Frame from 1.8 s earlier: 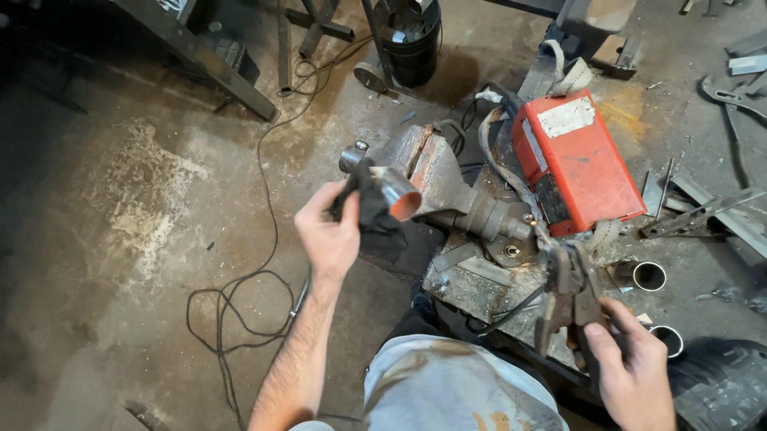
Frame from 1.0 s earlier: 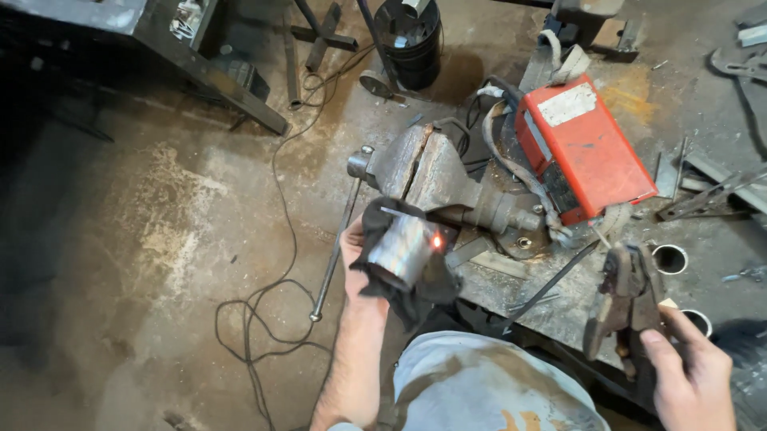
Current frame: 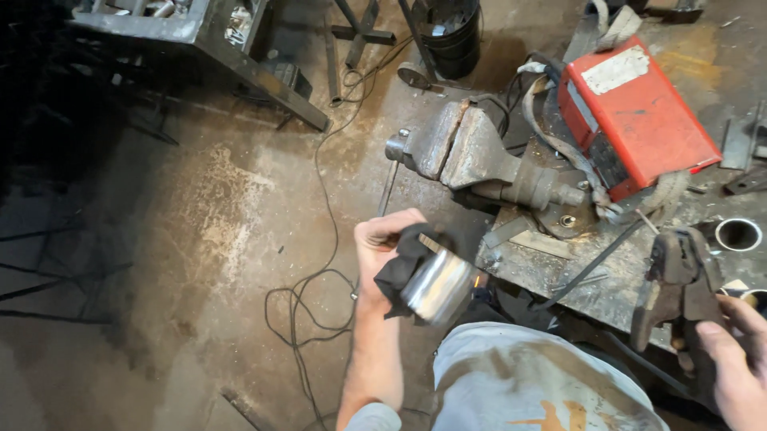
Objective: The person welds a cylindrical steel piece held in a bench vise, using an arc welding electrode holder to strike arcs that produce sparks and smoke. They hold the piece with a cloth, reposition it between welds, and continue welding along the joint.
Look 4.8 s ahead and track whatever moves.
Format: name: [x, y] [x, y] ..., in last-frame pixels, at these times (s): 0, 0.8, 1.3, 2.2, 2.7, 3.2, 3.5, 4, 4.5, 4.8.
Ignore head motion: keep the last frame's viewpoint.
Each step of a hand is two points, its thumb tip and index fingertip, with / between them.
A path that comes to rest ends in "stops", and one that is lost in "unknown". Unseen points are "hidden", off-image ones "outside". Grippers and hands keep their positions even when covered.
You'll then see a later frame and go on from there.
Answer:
short steel tube piece: [437, 285] [442, 192] [450, 176] [468, 140] [484, 126] [479, 127] [480, 135] [467, 136] [451, 140] [464, 135]
black cloth: [401, 266] [401, 216] [421, 149] [429, 162] [446, 126] [434, 135] [440, 143] [423, 141] [407, 141] [406, 141]
welding electrode holder clamp: [681, 293] [686, 299] [683, 307] [674, 297] [671, 306] [679, 304] [673, 305] [636, 294] [559, 273] [642, 301]
short electrode stub: [647, 221] [658, 227] [656, 237] [649, 231] hidden hidden hidden [604, 223] [523, 212] [589, 228]
left hand: [416, 246]/[419, 244] [402, 170]/[405, 164] [435, 112]/[424, 97] [419, 169]/[432, 138] [422, 139]/[462, 93] [435, 159]/[458, 101] [449, 155]/[457, 101] [425, 139]/[434, 109] [408, 137]/[416, 109] [413, 134]/[416, 110]
right hand: [707, 328]/[708, 306] [715, 331]/[705, 310] [709, 342]/[703, 315] [698, 335]/[705, 310] [696, 338]/[702, 313] [700, 340]/[709, 312] [696, 337]/[709, 311] [662, 318]/[660, 292] [563, 300]/[566, 267] [618, 327]/[620, 301]

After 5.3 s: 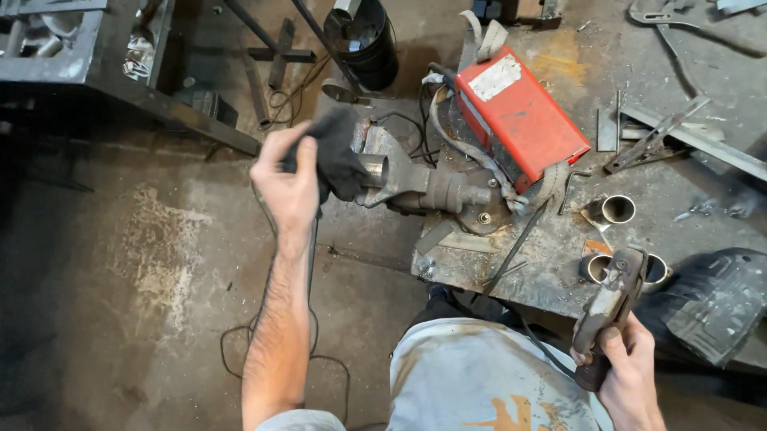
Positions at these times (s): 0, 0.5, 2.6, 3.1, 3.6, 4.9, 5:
black cloth: [336, 156] [526, 225] [706, 205] stops
welding electrode holder clamp: [609, 314] [664, 345] hidden hidden hidden outside outside
long welding electrode rod: hidden hidden outside hidden hidden [752, 363] [723, 350]
short electrode stub: [603, 239] [669, 270] hidden hidden hidden hidden hidden
left hand: [313, 140]/[312, 126] [511, 223]/[524, 209] unknown
right hand: [613, 331]/[592, 319] [666, 384]/[637, 345] outside unknown

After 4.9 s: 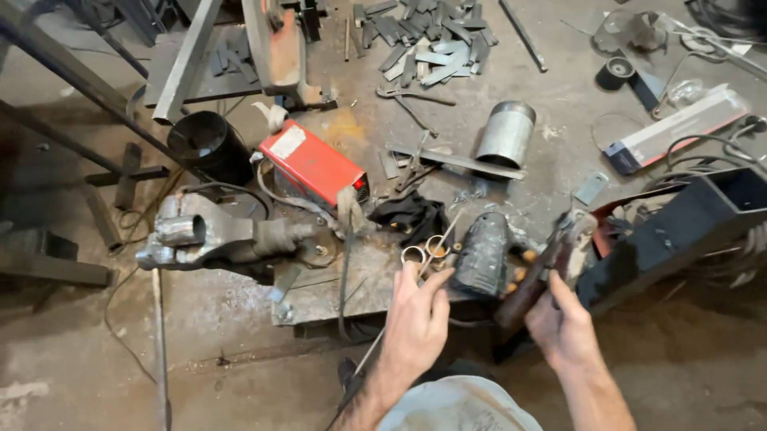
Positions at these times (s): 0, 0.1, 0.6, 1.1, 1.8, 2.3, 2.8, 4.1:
welding electrode holder clamp: [551, 266] [556, 264] [549, 237] [494, 251] [444, 264] [438, 262] [462, 345] [444, 278]
long welding electrode rod: [410, 287] [396, 286] [346, 250] [300, 217] [263, 213] [269, 211] [362, 227] hidden
left hand: [444, 294]/[449, 271] [418, 292]/[433, 271] [310, 279]/[329, 263] [298, 222]/[292, 211] [255, 213]/[244, 205] [265, 212]/[258, 204] [347, 215]/[350, 204] [435, 239]/[453, 207]
right hand: [557, 272]/[530, 260] [550, 274]/[534, 256] [538, 226]/[543, 227] [467, 262]/[475, 262] [415, 286]/[418, 282] [410, 285]/[412, 281] [461, 372]/[444, 339] [417, 280]/[454, 285]

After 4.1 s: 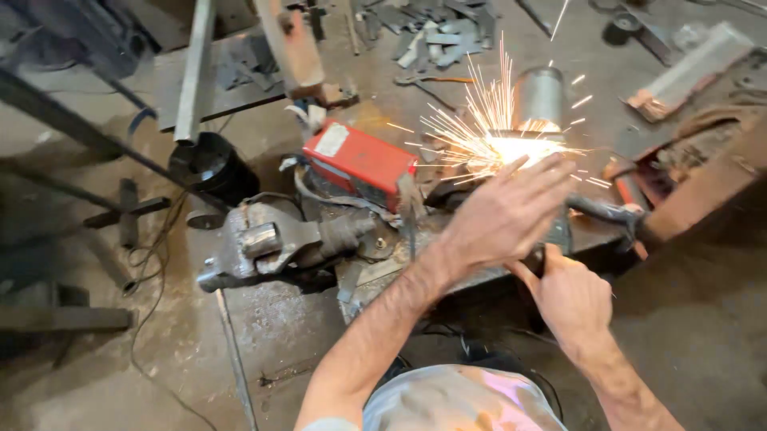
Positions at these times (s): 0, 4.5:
short steel tube piece: [259, 239] [285, 217]
black cloth: [449, 195] [243, 216]
left hand: [550, 215]/[569, 178] [266, 224]/[251, 210]

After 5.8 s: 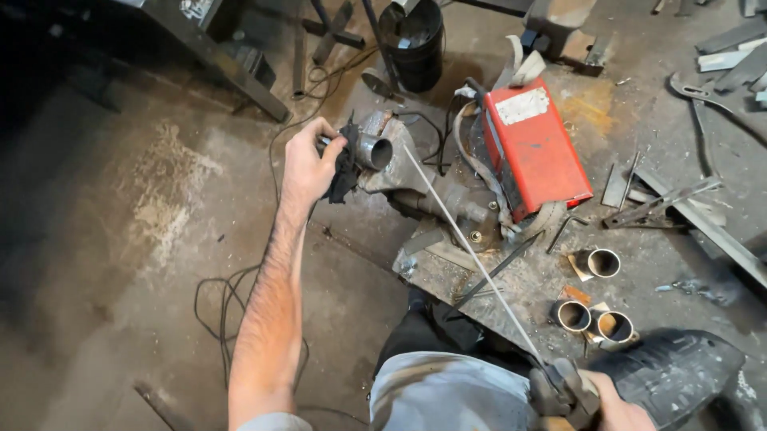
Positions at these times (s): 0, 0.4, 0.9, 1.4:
welding electrode holder clamp: [563, 395] [534, 368] [549, 348] [535, 336]
long welding electrode rod: [475, 257] [443, 247] [448, 231] [438, 229]
right hand: [563, 411]/[576, 374] [515, 392]/[539, 339] [536, 380]/[565, 325] [522, 364]/[552, 309]

